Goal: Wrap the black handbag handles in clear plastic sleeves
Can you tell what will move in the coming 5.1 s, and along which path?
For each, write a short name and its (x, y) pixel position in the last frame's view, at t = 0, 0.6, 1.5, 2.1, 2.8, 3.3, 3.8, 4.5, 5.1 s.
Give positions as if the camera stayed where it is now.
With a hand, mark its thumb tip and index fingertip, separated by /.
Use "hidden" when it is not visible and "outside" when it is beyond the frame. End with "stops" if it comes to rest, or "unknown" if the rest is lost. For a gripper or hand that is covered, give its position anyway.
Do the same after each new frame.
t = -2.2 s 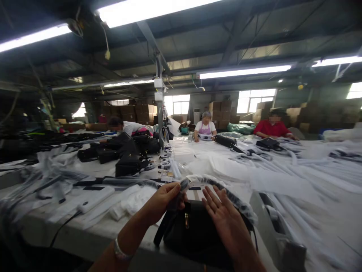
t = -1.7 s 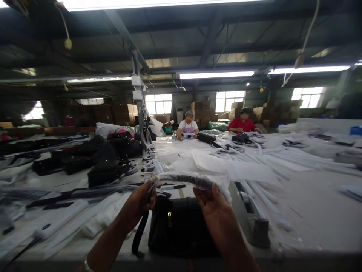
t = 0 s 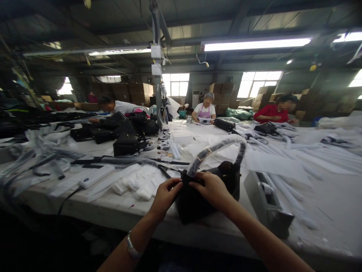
black handbag: (206, 193) (208, 195) (209, 194) (208, 194) (208, 195) (208, 193) (209, 197) (214, 193) (217, 194)
left hand: (183, 183)/(184, 182) (188, 184)/(188, 184) (189, 184)/(191, 184) (192, 187)/(188, 187) (192, 189)/(189, 188) (194, 191)/(191, 191) (190, 186)/(188, 180) (181, 223)/(181, 226) (178, 179)/(174, 179)
right hand: (192, 182)/(190, 178) (194, 187)/(189, 181) (194, 185)/(191, 183) (195, 189)/(193, 187) (196, 191)/(198, 193) (196, 192)/(195, 190) (197, 186)/(196, 188) (183, 217)/(180, 211) (196, 213)/(193, 221)

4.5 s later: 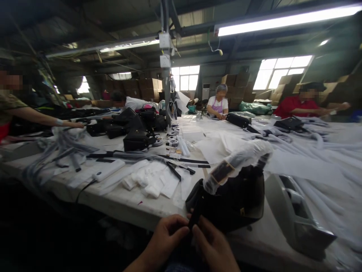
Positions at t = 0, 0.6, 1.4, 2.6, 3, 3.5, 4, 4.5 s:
black handbag: (229, 198) (233, 200) (236, 201) (234, 194) stops
clear plastic sleeve: (182, 193) (182, 192) (186, 241) (168, 250) (166, 254) (185, 249) (195, 222) (192, 220)
left hand: (191, 228)/(191, 231) (187, 178)/(183, 177) (196, 227)/(196, 226) (177, 241)/(175, 238) (178, 238)/(176, 237) (196, 213)/(198, 220) (202, 189)/(205, 189) (199, 199)/(198, 200)
right hand: (193, 223)/(189, 213) (208, 220)/(204, 227) (202, 217)/(196, 216) (203, 206)/(199, 199) (202, 206)/(197, 201) (208, 210)/(203, 226) (205, 200)/(201, 202) (203, 194)/(203, 211)

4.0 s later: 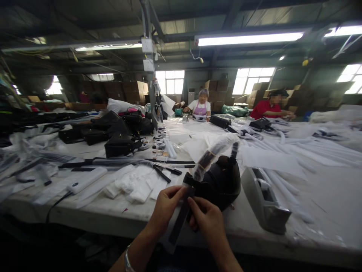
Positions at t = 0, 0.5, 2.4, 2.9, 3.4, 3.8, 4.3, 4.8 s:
black handbag: (214, 187) (212, 188) (211, 195) (211, 193) (211, 192) (211, 192) (213, 194) (210, 191)
clear plastic sleeve: (179, 219) (176, 218) (186, 203) (187, 201) (188, 199) (188, 199) (187, 205) (186, 206)
piece of clear tape: hidden hidden hidden hidden (282, 200) (281, 221) (198, 214) (191, 206)
left hand: (186, 187)/(188, 187) (183, 198)/(183, 199) (193, 203)/(190, 205) (193, 204)/(188, 204) (193, 203)/(188, 204) (193, 203)/(188, 205) (191, 207)/(190, 207) (188, 206)/(189, 212)
right hand: (188, 197)/(186, 200) (187, 191)/(187, 208) (270, 194)/(268, 190) (286, 196)/(276, 198) (290, 202)/(286, 199) (284, 222)/(283, 224) (200, 210)/(198, 220) (192, 205)/(190, 211)

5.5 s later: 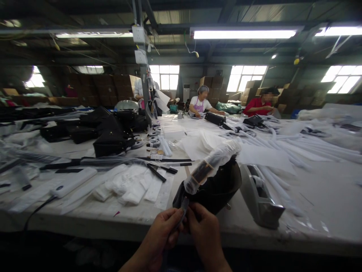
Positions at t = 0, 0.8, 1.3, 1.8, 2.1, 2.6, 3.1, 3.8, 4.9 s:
black handbag: (210, 189) (211, 194) (206, 198) (203, 188) (196, 165) (203, 189) (204, 184) (207, 186) (208, 184)
clear plastic sleeve: (183, 210) (184, 215) (180, 218) (219, 226) (219, 226) hidden hidden hidden hidden
clear plastic sleeve: (164, 192) (164, 192) (164, 192) (164, 192) (164, 192) (164, 192) (164, 192) (169, 181) (162, 175)
left hand: (185, 207)/(186, 224) (183, 208)/(184, 222) (179, 201)/(191, 215) (190, 207)/(206, 220) (157, 184)/(155, 169) (191, 215)/(186, 201) (191, 229)/(191, 234) (167, 184)/(168, 185) (156, 177)/(160, 170)
right hand: (186, 206)/(181, 210) (189, 199)/(172, 204) (249, 155)/(226, 157) (213, 88)/(209, 104) (207, 90)/(213, 95) (208, 132)/(209, 125) (185, 216)/(185, 222) (185, 211)/(183, 225) (182, 209)/(180, 224)

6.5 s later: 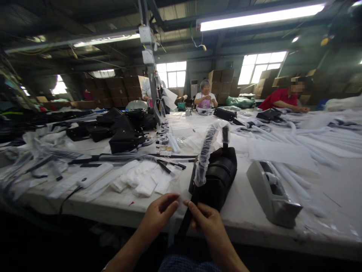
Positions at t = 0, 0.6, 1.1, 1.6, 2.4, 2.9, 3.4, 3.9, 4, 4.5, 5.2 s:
clear plastic sleeve: (176, 206) (168, 225) (165, 238) (166, 237) (187, 221) (190, 214) (188, 218) (196, 195) (196, 197) (189, 220) (193, 201)
left hand: (179, 203)/(180, 197) (176, 213)/(173, 217) (172, 224)/(170, 227) (173, 224)/(173, 227) (194, 192)/(195, 192) (194, 194)/(195, 192) (195, 193)/(196, 192) (195, 199)/(199, 194) (195, 202)/(200, 196) (186, 199)/(187, 200) (199, 196)/(195, 194)
right hand: (188, 204)/(188, 218) (194, 205)/(190, 214) (198, 195)/(193, 191) (194, 197)/(189, 193) (200, 203)/(196, 203) (195, 193)/(196, 205) (196, 188)/(199, 205) (196, 190)/(198, 207) (197, 190)/(200, 208) (198, 189)/(201, 208) (235, 190)/(230, 196)

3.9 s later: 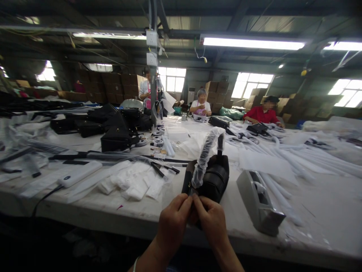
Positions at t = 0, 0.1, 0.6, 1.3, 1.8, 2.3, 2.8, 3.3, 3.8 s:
black handbag: (206, 181) (207, 182) (208, 182) (209, 190) (209, 190) (208, 187) stops
clear plastic sleeve: (191, 200) (191, 202) (183, 226) (187, 207) (189, 205) (189, 206) (188, 210) (188, 210) (191, 214)
piece of clear tape: hidden hidden hidden hidden hidden (276, 226) (206, 221) (195, 209) (193, 208)
left hand: (190, 204)/(194, 199) (190, 208)/(194, 201) (181, 204)/(182, 206) (194, 202)/(190, 199) (194, 204)/(189, 202) (194, 204)/(189, 202) (194, 207)/(191, 205) (192, 209)/(191, 208) (193, 211)/(192, 224)
right hand: (192, 196)/(193, 213) (193, 195)/(194, 214) (193, 194)/(195, 214) (229, 197)/(224, 203) (282, 199)/(273, 201) (279, 226)/(279, 227) (210, 218)/(207, 225) (196, 208)/(192, 211) (194, 209)/(191, 212)

